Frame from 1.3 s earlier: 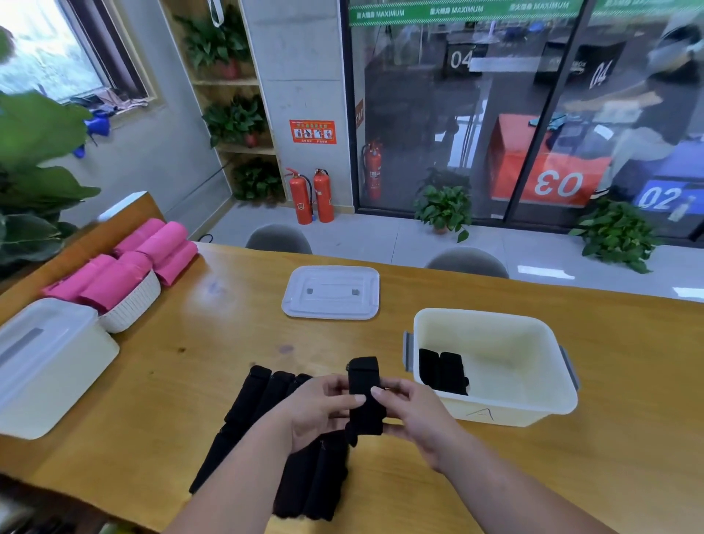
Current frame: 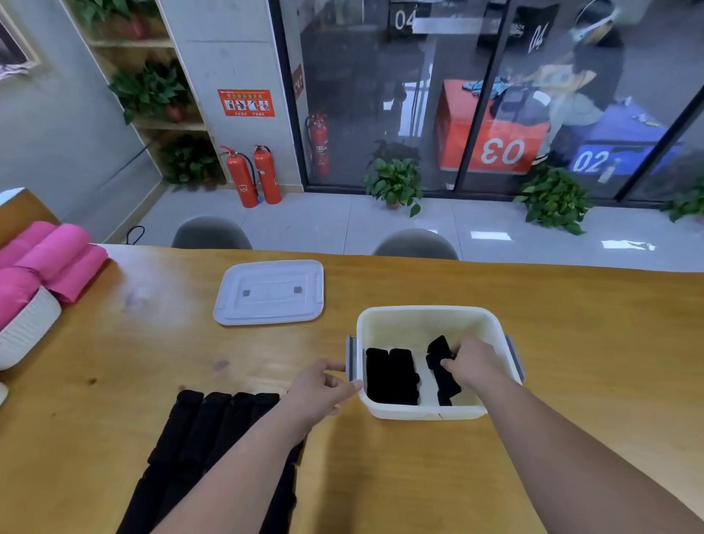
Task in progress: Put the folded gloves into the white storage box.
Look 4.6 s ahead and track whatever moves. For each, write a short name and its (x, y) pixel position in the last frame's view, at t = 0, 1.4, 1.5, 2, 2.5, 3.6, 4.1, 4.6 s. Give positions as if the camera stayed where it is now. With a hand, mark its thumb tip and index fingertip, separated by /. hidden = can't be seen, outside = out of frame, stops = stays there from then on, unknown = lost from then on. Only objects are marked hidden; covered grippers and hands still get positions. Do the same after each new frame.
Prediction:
folded black glove: (443, 371) (424, 381) stops
folded black glove: (280, 504) (280, 504) (280, 504) (280, 504) (302, 505) (325, 521) (316, 452) (359, 398)
left hand: (362, 381)/(347, 367) (330, 405)/(318, 395) (317, 420)/(305, 407) (272, 474)/(262, 454) (298, 502)/(291, 467) (319, 520)/(311, 507) (310, 464)/(313, 437) (343, 403)/(342, 381)
right hand: (446, 360)/(453, 366) (389, 345)/(399, 331) (372, 345)/(381, 330) (312, 426)/(315, 403) (325, 506)/(326, 479) (347, 500)/(352, 483) (321, 453)/(320, 434) (368, 389)/(363, 375)

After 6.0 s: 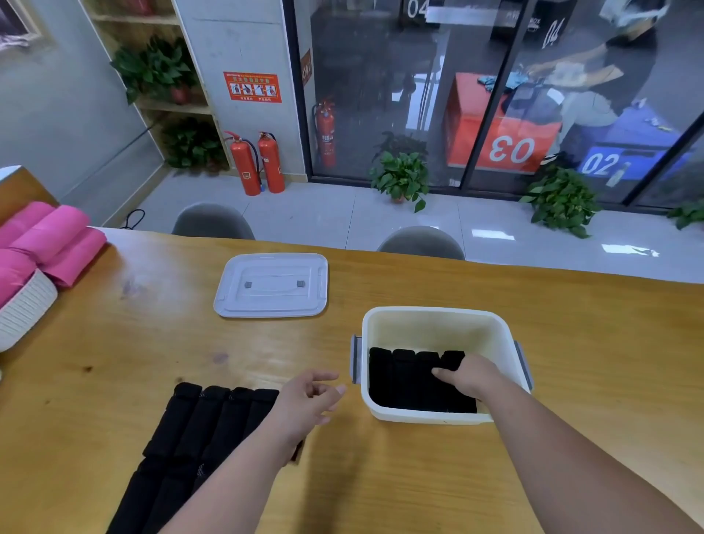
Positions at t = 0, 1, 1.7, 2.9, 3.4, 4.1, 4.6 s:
folded black glove: (259, 478) (259, 478) (265, 449) (285, 452) (274, 439) (376, 392) (442, 368)
left hand: (342, 385)/(338, 375) (292, 441)/(285, 427) (289, 448)/(277, 414) (302, 445)/(295, 425) (287, 425)/(284, 399) (339, 404)/(333, 386) (339, 426)/(333, 413)
right hand: (432, 369)/(457, 382) (333, 367)/(356, 322) (295, 456)/(309, 402) (315, 466)/(310, 433) (299, 416)/(314, 374) (389, 371)/(385, 353) (445, 358)/(443, 346)

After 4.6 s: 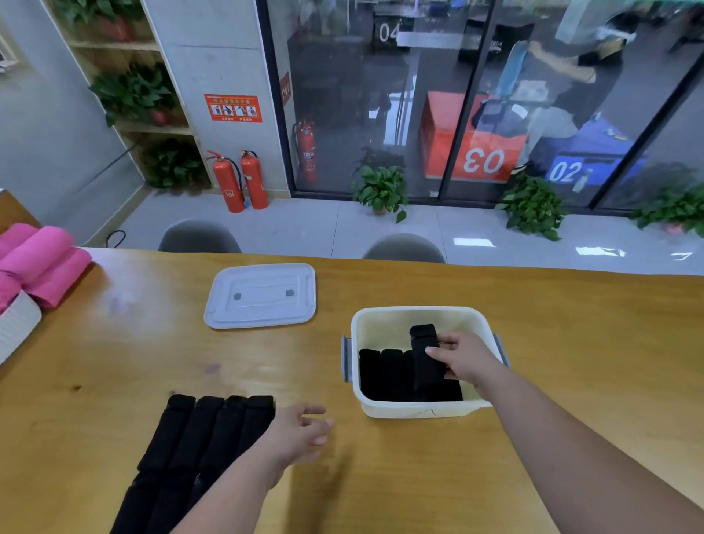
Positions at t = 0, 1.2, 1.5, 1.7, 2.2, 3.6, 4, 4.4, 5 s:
folded black glove: (427, 359) (374, 372) stops
folded black glove: (256, 422) (256, 422) (256, 422) (256, 422) (256, 422) (309, 446) (318, 443) (342, 431) (415, 353)
left hand: (334, 424)/(326, 412) (328, 431)/(320, 421) (320, 427)/(311, 414) (309, 427)/(300, 413) (268, 444)/(255, 422) (310, 445)/(302, 435) (317, 442)/(314, 427) (309, 410)/(315, 419) (351, 370)/(336, 343)
right hand: (430, 352)/(427, 341) (379, 368)/(391, 359) (372, 341)/(383, 334) (356, 333)/(364, 324) (292, 396)/(290, 379) (321, 444)/(331, 420) (327, 436)/(327, 422) (351, 417)/(347, 407) (424, 337)/(416, 336)

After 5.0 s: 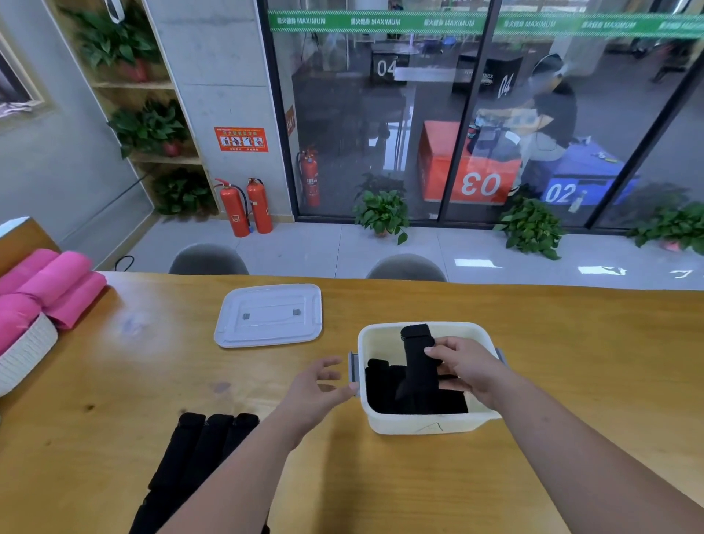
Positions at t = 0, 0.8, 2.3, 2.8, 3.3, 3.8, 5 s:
folded black glove: (420, 366) (408, 383) (398, 387) stops
folded black glove: outside outside outside outside outside (286, 530) (418, 380)
left hand: (359, 382)/(343, 357) (375, 393)/(353, 349) (289, 460)/(259, 418) outside/(220, 492) (269, 533)/(254, 508) (290, 523)/(286, 511) (333, 449)/(322, 445)
right hand: (428, 351)/(421, 349) (415, 371)/(412, 375) (310, 383)/(315, 365) (270, 501)/(275, 474) outside/(284, 511) (307, 518)/(298, 512) (424, 371)/(415, 370)

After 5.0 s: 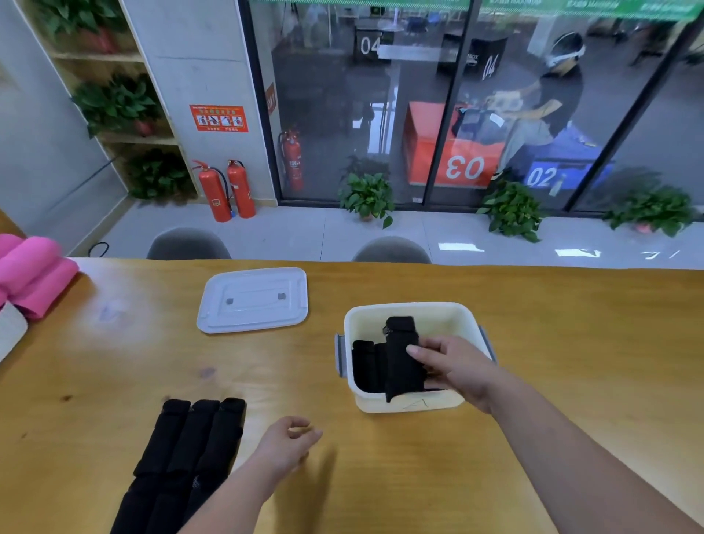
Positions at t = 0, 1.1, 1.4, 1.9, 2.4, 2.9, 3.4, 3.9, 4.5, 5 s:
folded black glove: (202, 495) (202, 495) (202, 495) (206, 494) (210, 493) (214, 492) (247, 502) (263, 502) (299, 419) (370, 353)
left hand: (321, 428)/(310, 425) (326, 426)/(308, 404) (325, 427)/(307, 406) (320, 429)/(300, 405) (288, 449)/(263, 422) (228, 502)/(199, 468) (234, 519)/(220, 486) (258, 500)/(245, 485) (290, 415)/(286, 403) (359, 355)/(348, 339)
right hand: (410, 349)/(401, 348) (419, 361)/(420, 360) (417, 368)/(430, 369) (395, 346)/(410, 346) (295, 361)/(312, 342) (242, 460)/(261, 422) (266, 508)/(272, 482) (277, 500)/(281, 477) (294, 415)/(292, 407) (376, 350)/(373, 339)

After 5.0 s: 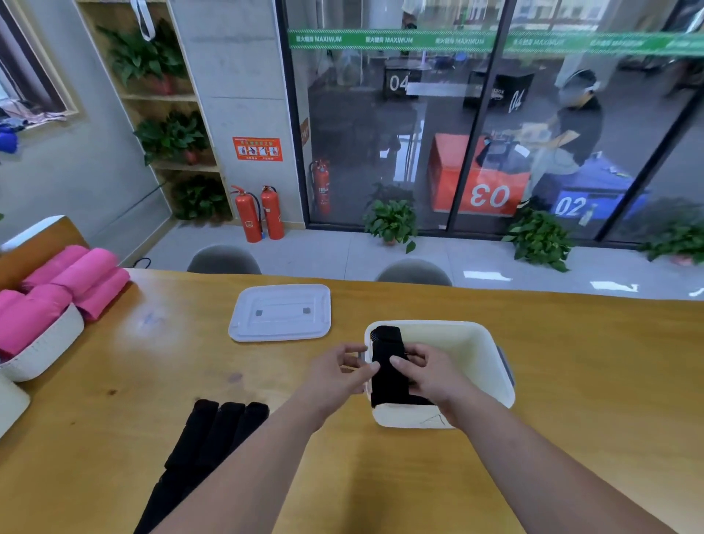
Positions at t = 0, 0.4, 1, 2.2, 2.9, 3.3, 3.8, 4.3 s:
folded black glove: (388, 364) (464, 361) (452, 379) hidden (446, 381) stops
folded black glove: (250, 424) (250, 424) (250, 424) (250, 424) (250, 424) (251, 434) (279, 433) (288, 441)
left hand: (378, 363)/(368, 348) (398, 372)/(387, 342) (397, 386)/(391, 354) (367, 393)/(355, 357) (275, 452)/(254, 419) (263, 460)/(239, 425) (279, 461)/(270, 437) (276, 446)/(268, 423)
right hand: (394, 360)/(392, 350) (462, 358)/(464, 359) (447, 372)/(464, 385) (373, 348)/(398, 316) (268, 428)/(289, 377) (260, 467)/(278, 409) (280, 468)/(295, 420) (300, 456)/(294, 432)

